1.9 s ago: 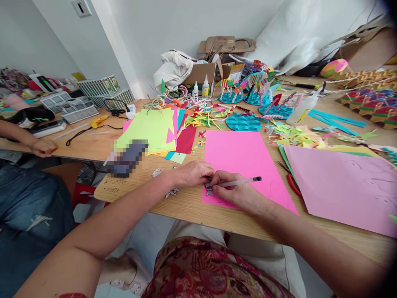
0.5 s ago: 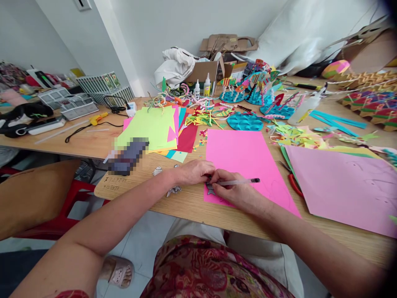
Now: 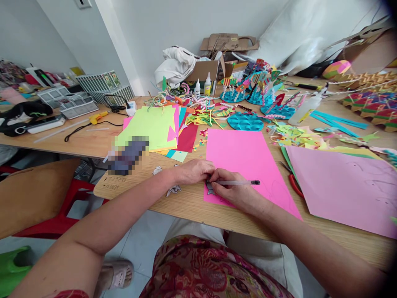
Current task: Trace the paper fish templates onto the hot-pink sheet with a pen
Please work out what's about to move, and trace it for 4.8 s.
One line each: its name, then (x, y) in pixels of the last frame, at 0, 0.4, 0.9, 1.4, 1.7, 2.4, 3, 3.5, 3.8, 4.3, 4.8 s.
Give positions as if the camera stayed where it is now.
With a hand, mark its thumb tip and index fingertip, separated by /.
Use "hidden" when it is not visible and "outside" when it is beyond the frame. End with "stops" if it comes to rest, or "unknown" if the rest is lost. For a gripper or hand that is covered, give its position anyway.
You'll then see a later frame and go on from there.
clear pen with black end: (235, 183) (235, 183) (235, 182) (251, 195) (241, 208) (236, 211) (234, 212) (236, 211) (235, 212) (236, 210) (245, 187)
left hand: (209, 175)/(207, 183) (208, 172)/(206, 182) (206, 172)/(207, 181) (208, 171)/(214, 179) (207, 172)/(214, 180) (206, 172)/(214, 180) (205, 170)/(212, 177) (194, 191)/(204, 193) (200, 203)/(211, 195) (208, 200)/(218, 192) (210, 199)/(216, 193)
right hand: (214, 185)/(212, 186) (214, 183)/(212, 184) (215, 181)/(213, 183) (224, 185)/(216, 184) (221, 194)/(210, 189) (219, 196)/(209, 190) (218, 198)/(209, 192) (218, 197)/(209, 192) (217, 198)/(209, 192) (218, 194)/(209, 190) (220, 180)/(213, 180)

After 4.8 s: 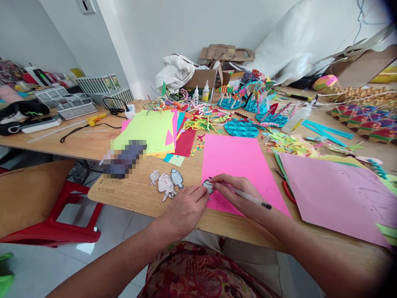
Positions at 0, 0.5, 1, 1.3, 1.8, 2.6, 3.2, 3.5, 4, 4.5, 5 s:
clear pen with black end: (240, 193) (229, 175) (227, 177) (226, 177) (226, 176) (227, 172) (231, 170) stops
left hand: (206, 204)/(212, 198) (206, 203)/(211, 197) (206, 203)/(211, 198) (206, 202)/(211, 198) (206, 203)/(211, 197) (206, 199)/(210, 198) (207, 198)/(213, 192) stops
right hand: (216, 185)/(209, 185) (213, 184)/(211, 183) (211, 184)/(209, 184) (211, 184)/(209, 184) (211, 182)/(210, 182) (214, 179)/(211, 179) (216, 177)/(214, 177) stops

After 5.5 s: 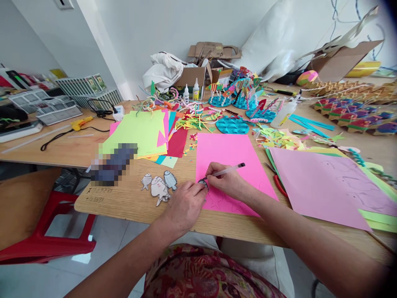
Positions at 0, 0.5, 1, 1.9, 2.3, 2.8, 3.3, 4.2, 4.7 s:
clear pen with black end: (223, 171) (224, 173) (226, 175) (231, 181) (228, 177) (230, 179) (233, 187) (234, 201) (232, 204)
right hand: (210, 179)/(209, 179) (211, 179)/(210, 179) (212, 180)/(211, 181) (215, 186)/(215, 187) (212, 180)/(211, 180) (214, 183)/(214, 185) (216, 188)/(215, 190) (217, 196)/(213, 197) (214, 197)/(212, 199)

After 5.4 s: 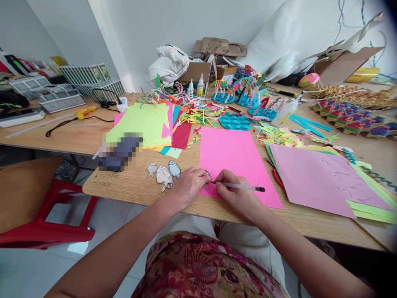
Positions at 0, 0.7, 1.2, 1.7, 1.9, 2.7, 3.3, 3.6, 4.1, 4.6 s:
clear pen with black end: (237, 185) (233, 188) (231, 191) (237, 186) (235, 187) (234, 192) (236, 194) (239, 190) (235, 189) (232, 188)

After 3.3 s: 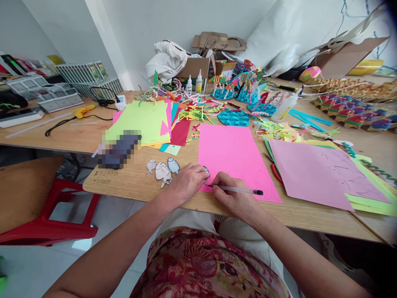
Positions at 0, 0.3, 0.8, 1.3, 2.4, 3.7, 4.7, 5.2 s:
right hand: (217, 186)/(215, 189) (217, 186)/(215, 188) (215, 184)/(214, 188) (212, 183)/(210, 186) (217, 184)/(215, 187) (222, 176)/(216, 177) stops

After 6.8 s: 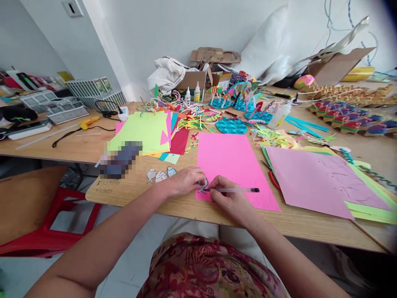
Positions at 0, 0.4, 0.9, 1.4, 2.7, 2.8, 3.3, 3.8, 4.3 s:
clear pen with black end: (231, 190) (229, 190) (228, 191) (226, 193) (223, 186) (223, 186) (224, 185) (224, 188) (243, 182)
right hand: (212, 191)/(210, 192) (211, 191)/(209, 194) (211, 193)/(209, 194) (207, 193)/(206, 195) (206, 191)/(204, 194) (206, 191)/(204, 194) (207, 187)/(206, 190) (206, 190)/(204, 193) (217, 181)/(216, 182)

